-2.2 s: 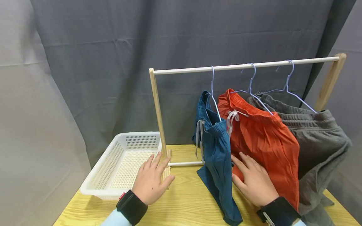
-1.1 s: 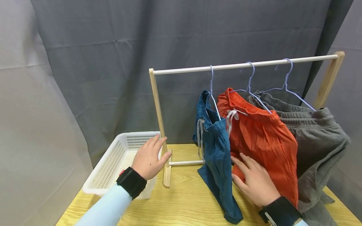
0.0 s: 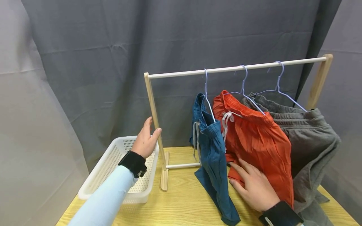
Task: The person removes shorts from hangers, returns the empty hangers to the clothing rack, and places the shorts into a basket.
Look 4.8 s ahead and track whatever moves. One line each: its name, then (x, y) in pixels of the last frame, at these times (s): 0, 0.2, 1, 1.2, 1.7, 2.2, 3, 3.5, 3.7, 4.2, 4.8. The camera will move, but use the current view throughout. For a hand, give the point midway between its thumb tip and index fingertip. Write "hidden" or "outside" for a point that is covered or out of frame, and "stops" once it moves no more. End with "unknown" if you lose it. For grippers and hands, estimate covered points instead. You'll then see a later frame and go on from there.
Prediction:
left hand: (162, 122) (163, 119) (163, 113) stops
right hand: (233, 169) (233, 171) (233, 173) (233, 173) (232, 173) (231, 172) (232, 154) (234, 141) (234, 138) (231, 123) (217, 119)

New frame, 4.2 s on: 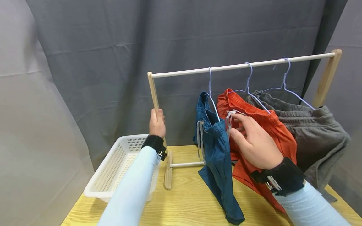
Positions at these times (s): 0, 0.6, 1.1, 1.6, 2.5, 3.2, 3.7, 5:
teal blue shorts: (218, 157) (218, 157) (218, 156) (221, 155) (221, 151) (221, 150) (220, 146) (224, 151)
right hand: (235, 122) (221, 118) (219, 121) (226, 123) (239, 117) (243, 115) (247, 112) (250, 117)

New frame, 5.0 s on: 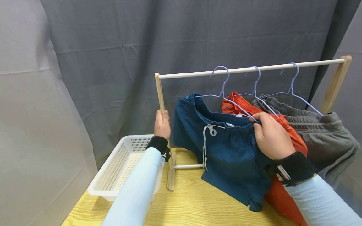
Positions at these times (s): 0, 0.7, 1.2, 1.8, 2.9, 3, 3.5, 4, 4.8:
teal blue shorts: (228, 153) (234, 163) (235, 171) (235, 175) (231, 180) (232, 180) (231, 181) stops
lavender wire hanger: (220, 109) (217, 122) (217, 131) (215, 142) (217, 152) (218, 150) (220, 151) (217, 152) (217, 152)
left hand: (173, 112) (173, 112) (173, 112) (173, 112) (173, 113) (173, 112) (174, 112) (173, 115) (179, 134)
right hand: (257, 120) (256, 129) (259, 134) (260, 136) (257, 146) (259, 146) (260, 148) stops

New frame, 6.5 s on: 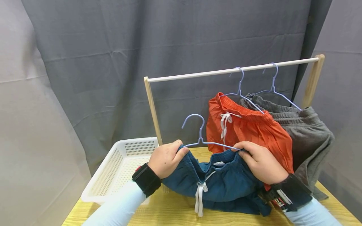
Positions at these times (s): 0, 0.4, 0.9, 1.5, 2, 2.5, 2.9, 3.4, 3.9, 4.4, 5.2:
teal blue shorts: (216, 184) (216, 184) (211, 182) (208, 182) (204, 180) (202, 179) (202, 182) (202, 185) (203, 185) (198, 191) (199, 192)
lavender wire hanger: (204, 154) (203, 154) (198, 153) (193, 153) (189, 151) (186, 148) (186, 150) (188, 150) (189, 151) (189, 151) (191, 153)
left hand: (189, 151) (187, 150) (182, 147) (178, 146) (173, 144) (171, 142) (172, 143) (175, 144) (177, 145) stops
right hand: (239, 149) (239, 148) (246, 150) (250, 152) (252, 158) (254, 159) (249, 162) (244, 164) (244, 165) (243, 164) (243, 151)

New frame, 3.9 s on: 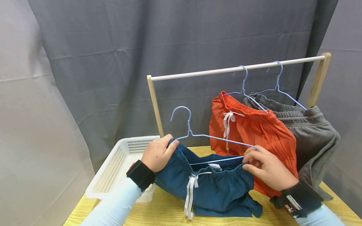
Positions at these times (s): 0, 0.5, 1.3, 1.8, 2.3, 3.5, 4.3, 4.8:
teal blue shorts: (206, 184) (201, 190) (202, 190) (202, 190) (201, 190) (195, 191) (192, 192) (192, 194)
lavender wire hanger: (192, 149) (191, 150) (194, 151) (194, 154) (197, 152) (202, 150) (205, 150) (206, 148)
left hand: (180, 144) (180, 144) (182, 145) (182, 145) (179, 146) (166, 151) (161, 151) (165, 158)
right hand: (247, 164) (246, 163) (247, 150) (245, 153) (249, 151) (255, 148) (258, 148) (259, 147)

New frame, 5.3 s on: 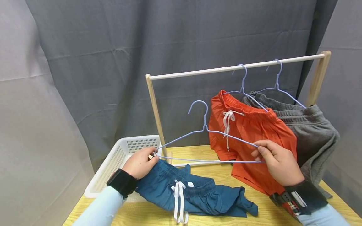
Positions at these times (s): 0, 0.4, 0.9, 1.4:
lavender wire hanger: (206, 146) (210, 135) (215, 113) (211, 105)
right hand: (258, 146) (263, 138) (269, 117) (263, 106)

